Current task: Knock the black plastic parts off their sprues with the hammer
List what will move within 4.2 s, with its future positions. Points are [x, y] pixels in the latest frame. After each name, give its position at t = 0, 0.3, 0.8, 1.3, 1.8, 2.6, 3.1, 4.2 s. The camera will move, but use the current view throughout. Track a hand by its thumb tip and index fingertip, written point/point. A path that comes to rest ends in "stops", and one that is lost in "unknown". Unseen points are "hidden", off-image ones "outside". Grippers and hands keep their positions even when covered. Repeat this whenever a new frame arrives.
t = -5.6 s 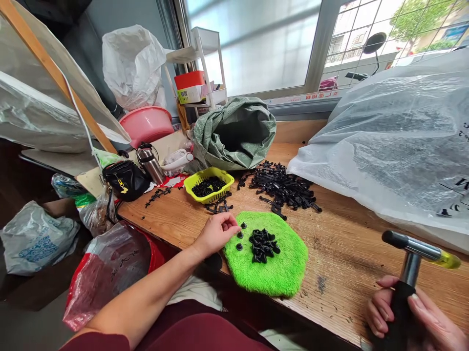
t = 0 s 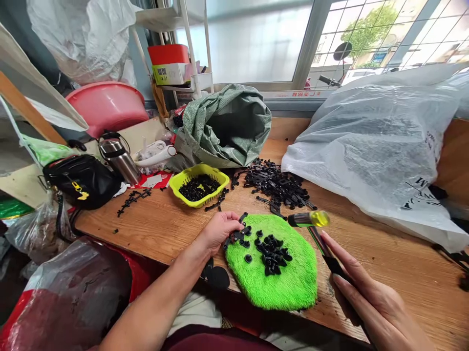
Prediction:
hammer with black and yellow head: hidden [290, 236] [268, 231] [265, 232] [292, 246] [293, 244] [270, 251] [299, 273]
black plastic sprue: [237, 229] [235, 231] [238, 227] [237, 229] [235, 231] [238, 234] [236, 234] [234, 270]
left hand: [244, 229]/[239, 225] [245, 229]/[238, 224] [246, 228]/[238, 224] [245, 229]/[237, 225] [245, 226]/[236, 225] [248, 226]/[235, 222] [248, 230]/[235, 226] [243, 258]/[244, 255]

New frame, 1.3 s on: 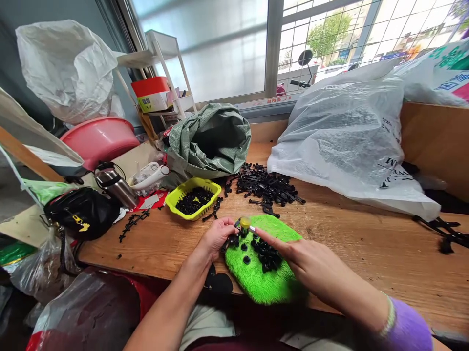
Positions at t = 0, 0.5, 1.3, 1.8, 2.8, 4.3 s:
hammer with black and yellow head: [258, 233] [282, 242] [282, 239] [263, 249] [291, 265] [333, 257]
black plastic sprue: [233, 235] [232, 237] [235, 240] [232, 240] [234, 275] [219, 239]
left hand: [240, 234]/[233, 231] [240, 231]/[232, 231] [242, 231]/[231, 229] [242, 234]/[231, 233] [240, 261]/[243, 258] [220, 231]/[221, 236]
right hand: [294, 251]/[259, 229] [303, 261]/[281, 235] [302, 271]/[269, 238] [300, 272]/[268, 243] [317, 290]/[288, 257] [342, 265]/[324, 232]

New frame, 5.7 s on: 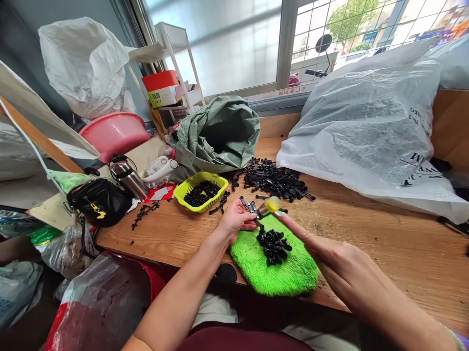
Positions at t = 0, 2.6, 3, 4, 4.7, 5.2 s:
hammer with black and yellow head: [283, 220] hidden [365, 253] stops
left hand: [260, 215]/[248, 208] [249, 245]/[242, 214] [243, 241]/[254, 237] [240, 231]/[238, 235] [241, 232]/[247, 235] [249, 240]/[246, 241]

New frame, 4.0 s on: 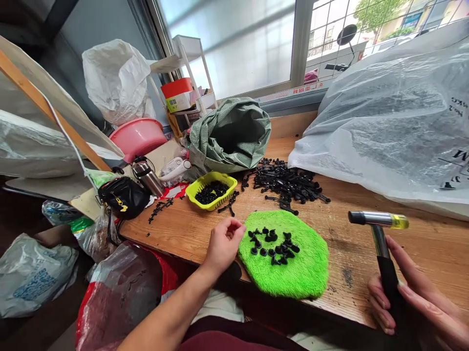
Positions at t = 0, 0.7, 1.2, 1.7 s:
left hand: [245, 230]/[244, 234] [247, 231]/[253, 234] [255, 240]/[252, 241] [246, 235]/[249, 239]

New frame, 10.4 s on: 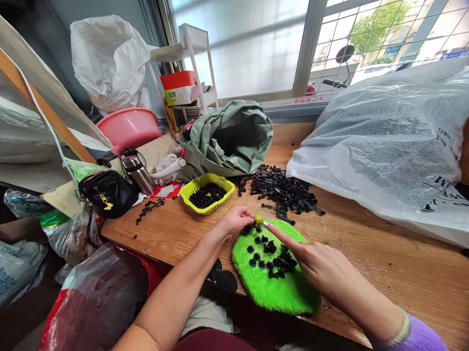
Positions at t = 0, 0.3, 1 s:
hammer with black and yellow head: [271, 230] [303, 231] [310, 250]
left hand: [261, 224]/[252, 222] [255, 218]/[251, 219] [264, 232]/[261, 227]
right hand: [306, 250]/[271, 224] [320, 251]/[299, 224] [328, 269]/[308, 239]

